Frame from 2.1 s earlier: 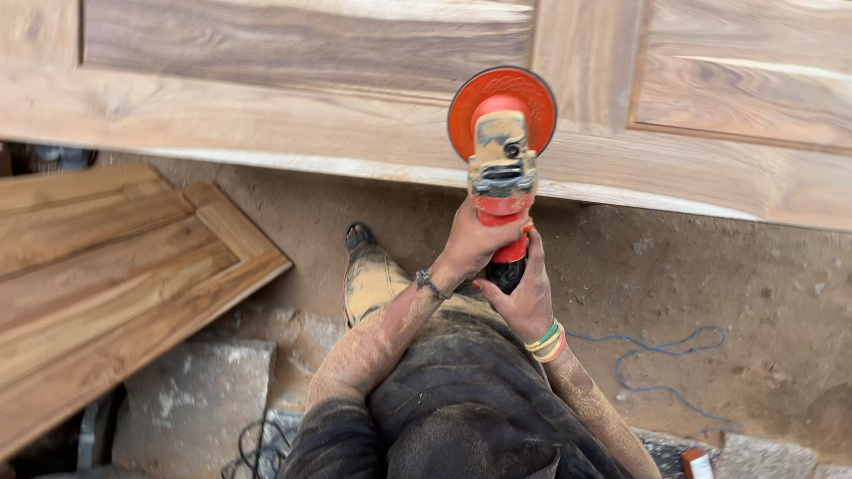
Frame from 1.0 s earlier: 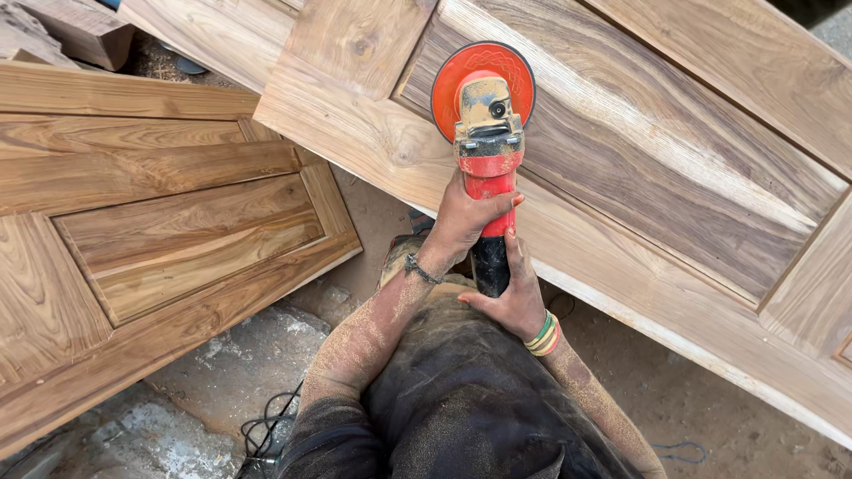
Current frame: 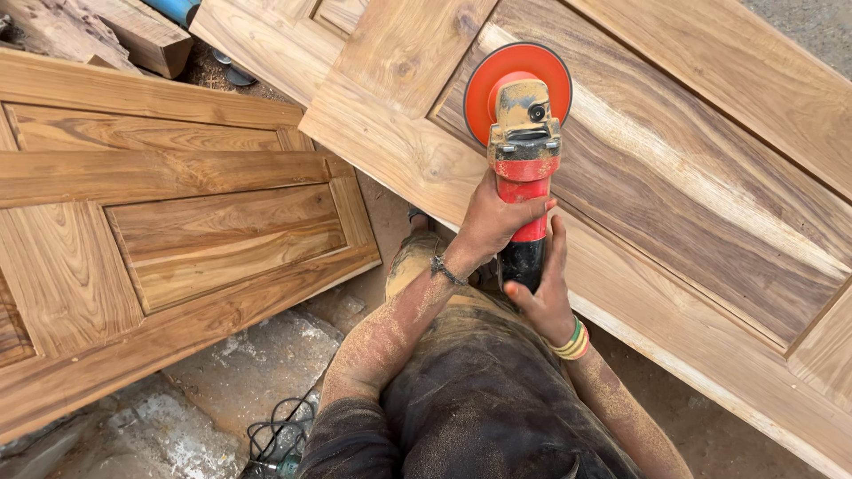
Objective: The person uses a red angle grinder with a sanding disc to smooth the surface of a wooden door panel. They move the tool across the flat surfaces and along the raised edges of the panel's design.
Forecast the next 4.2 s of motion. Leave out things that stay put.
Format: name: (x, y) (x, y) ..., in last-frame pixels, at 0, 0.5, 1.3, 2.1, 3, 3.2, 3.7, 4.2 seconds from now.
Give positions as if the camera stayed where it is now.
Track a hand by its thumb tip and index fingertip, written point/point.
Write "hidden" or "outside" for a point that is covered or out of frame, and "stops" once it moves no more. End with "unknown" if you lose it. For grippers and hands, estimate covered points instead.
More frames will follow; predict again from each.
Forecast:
red angle grinder with sanding disc: (524, 165) (530, 13) outside outside (519, 10) (555, 35) (637, 80) (751, 168)
left hand: (550, 203)/(533, 165) (560, 31)/(550, 13) outside outside (546, 16)/(537, 26) (583, 41)/(572, 45) (667, 96)/(645, 95) (771, 204)/(741, 191)
right hand: (508, 286)/(558, 217) (498, 90)/(544, 29) (468, 54)/(495, 5) (473, 49)/outside (502, 80)/(533, 27) (538, 109)/(578, 52) (614, 152)/(648, 99) (698, 219)/(727, 191)

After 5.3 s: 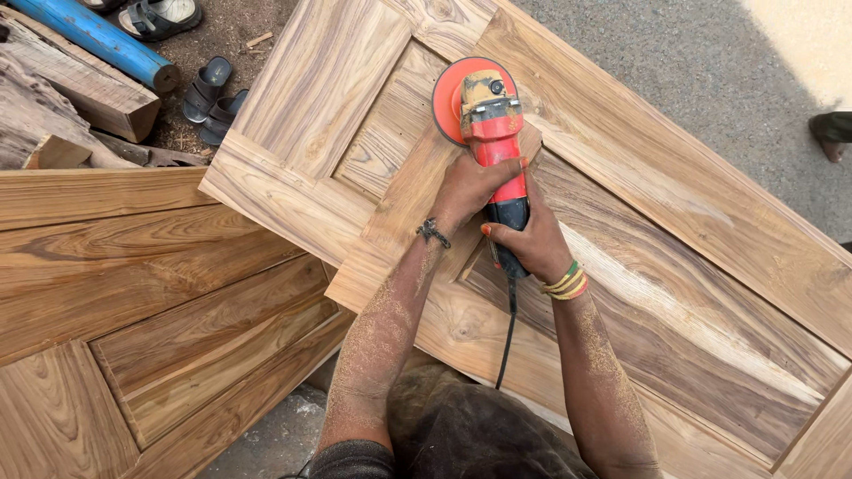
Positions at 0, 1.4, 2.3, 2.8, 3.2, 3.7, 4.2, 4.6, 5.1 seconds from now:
red angle grinder with sanding disc: (495, 148) (700, 339) (790, 412) (600, 280) (581, 263) (729, 357) (836, 440) outside (757, 420)
left hand: (526, 165)/(512, 166) (725, 369)/(693, 347) (809, 448)/(780, 411) (622, 301)/(597, 287) (598, 280)/(582, 265) (750, 382)/(721, 364) outside/(825, 441) outside (777, 455)/(740, 423)
right hand: (492, 230)/(518, 163) (666, 404)/(705, 356) (751, 457)/(772, 430) (584, 354)/(618, 297) (566, 346)/(599, 277) (708, 431)/(744, 373) outside/(820, 457) outside (721, 474)/(733, 442)

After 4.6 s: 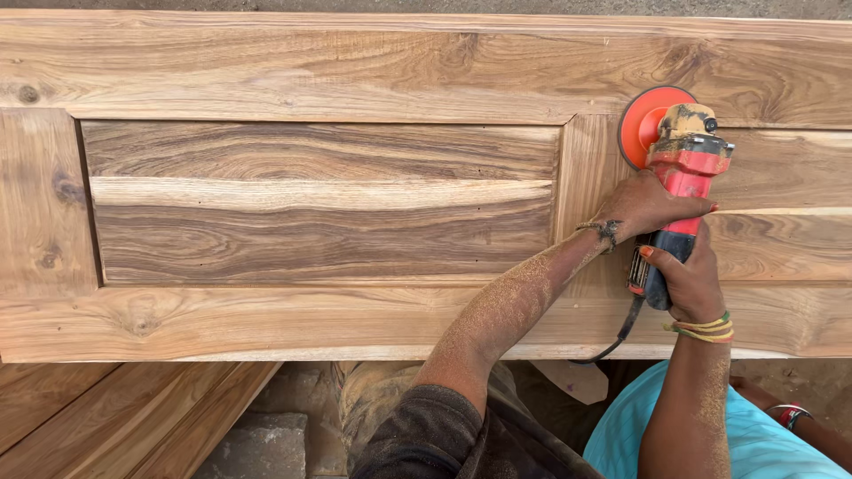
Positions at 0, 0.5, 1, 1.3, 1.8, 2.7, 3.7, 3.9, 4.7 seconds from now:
red angle grinder with sanding disc: (683, 178) (484, 205) (201, 237) (265, 262) (402, 274) (326, 267) outside (29, 129) (53, 134)
left hand: (714, 210)/(685, 196) (508, 230)/(494, 217) (232, 233)/(224, 217) (296, 273)/(282, 247) (438, 285)/(415, 263) (360, 289)/(334, 259) (15, 125)/(36, 122) (55, 125)/(57, 119) (75, 134)/(88, 128)
right hand: (646, 250)/(667, 213) (468, 285)/(485, 243) (409, 248)/(429, 172) (563, 236)/(593, 193) (627, 278)/(664, 245) (367, 348)/(373, 264) (44, 203)/(32, 126) (75, 203)/(69, 133) (118, 213)/(99, 126)

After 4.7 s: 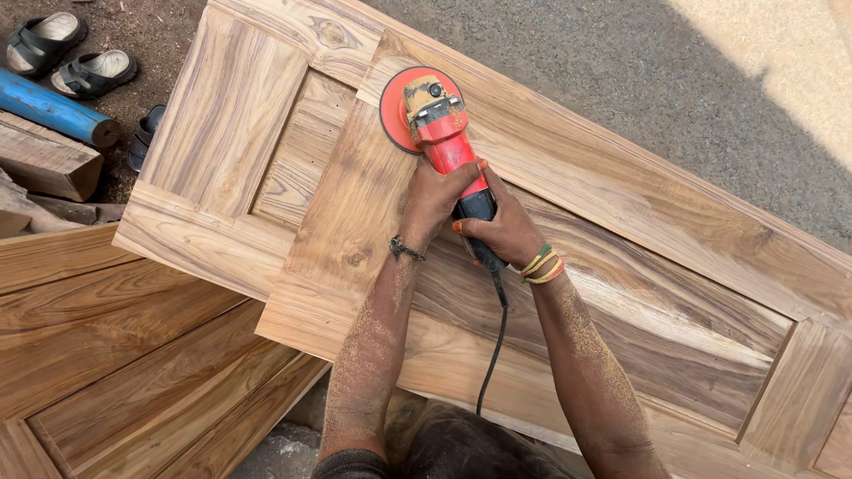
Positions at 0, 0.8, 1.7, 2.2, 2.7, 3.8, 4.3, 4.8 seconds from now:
red angle grinder with sanding disc: (449, 149) (582, 239) (835, 403) (769, 349) (547, 192) (452, 133) (442, 151) (446, 138)
left hand: (480, 163)/(460, 154) (614, 261)/(594, 250) outside/(836, 403) (788, 391)/(758, 345) (579, 220)/(541, 187) (483, 153)/(451, 137) (473, 167)/(432, 151) (478, 155)/(438, 142)
right hand: (458, 230)/(478, 160) (581, 317)/(603, 256) (808, 459)/(824, 424) (737, 409)/(755, 375) (533, 263)/(552, 218) (457, 209)/(466, 164) (447, 216)/(459, 173) (450, 210)/(460, 166)

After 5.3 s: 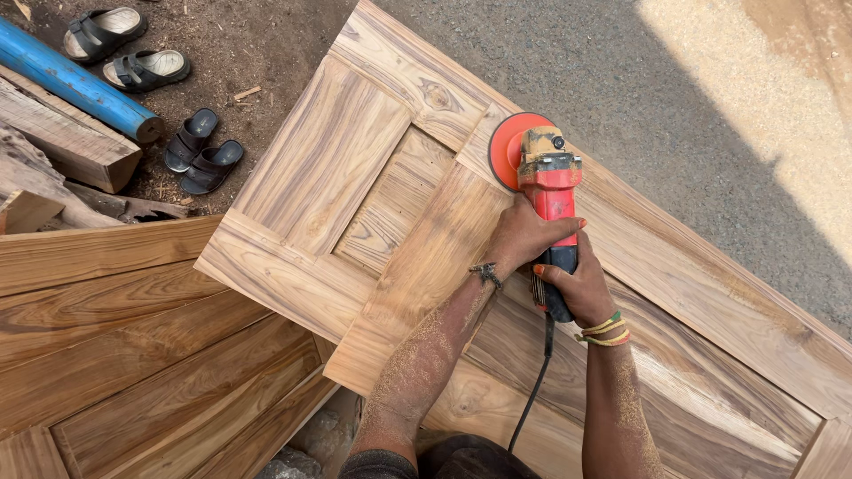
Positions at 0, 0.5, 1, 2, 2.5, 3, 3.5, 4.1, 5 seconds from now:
red angle grinder with sanding disc: (552, 198) (543, 204) (643, 287) (777, 439) outside outside (723, 392) (549, 288) outside
left hand: (581, 225)/(532, 193) (576, 228)/(542, 203) (676, 319)/(634, 285) outside/(757, 428) outside outside (739, 435)/(680, 371) (581, 317)/(562, 302) outside
right hand: (537, 269)/(552, 228) (539, 281)/(560, 226) (629, 368)/(645, 316) outside/(769, 465) outside outside (698, 460)/(705, 421) (529, 371)/(559, 304) outside

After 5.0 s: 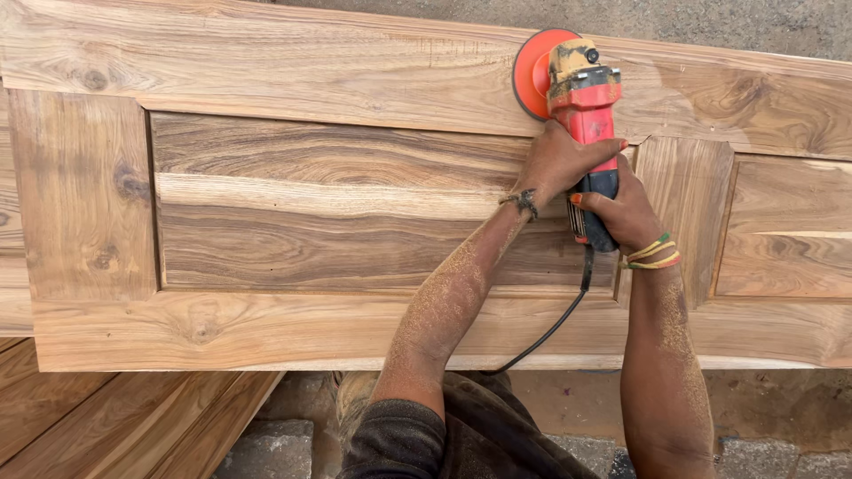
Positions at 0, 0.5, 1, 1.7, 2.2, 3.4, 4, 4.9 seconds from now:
red angle grinder with sanding disc: (587, 120) (593, 136) (417, 117) (382, 111) (543, 116) (544, 118) (179, 92) (199, 291)
left hand: (623, 144)/(586, 128) (618, 167)/(584, 152) (448, 143)/(410, 122) (414, 130)/(403, 128) (578, 138)/(553, 142) (573, 151)/(553, 128) (213, 91)/(210, 93) (198, 286)/(203, 282)
right hand: (579, 199)/(590, 158) (574, 205)/(584, 173) (408, 200)/(424, 156) (398, 200)/(415, 143) (548, 201)/(559, 155) (529, 195)/(539, 161) (229, 166)/(223, 121) (279, 304)/(245, 251)

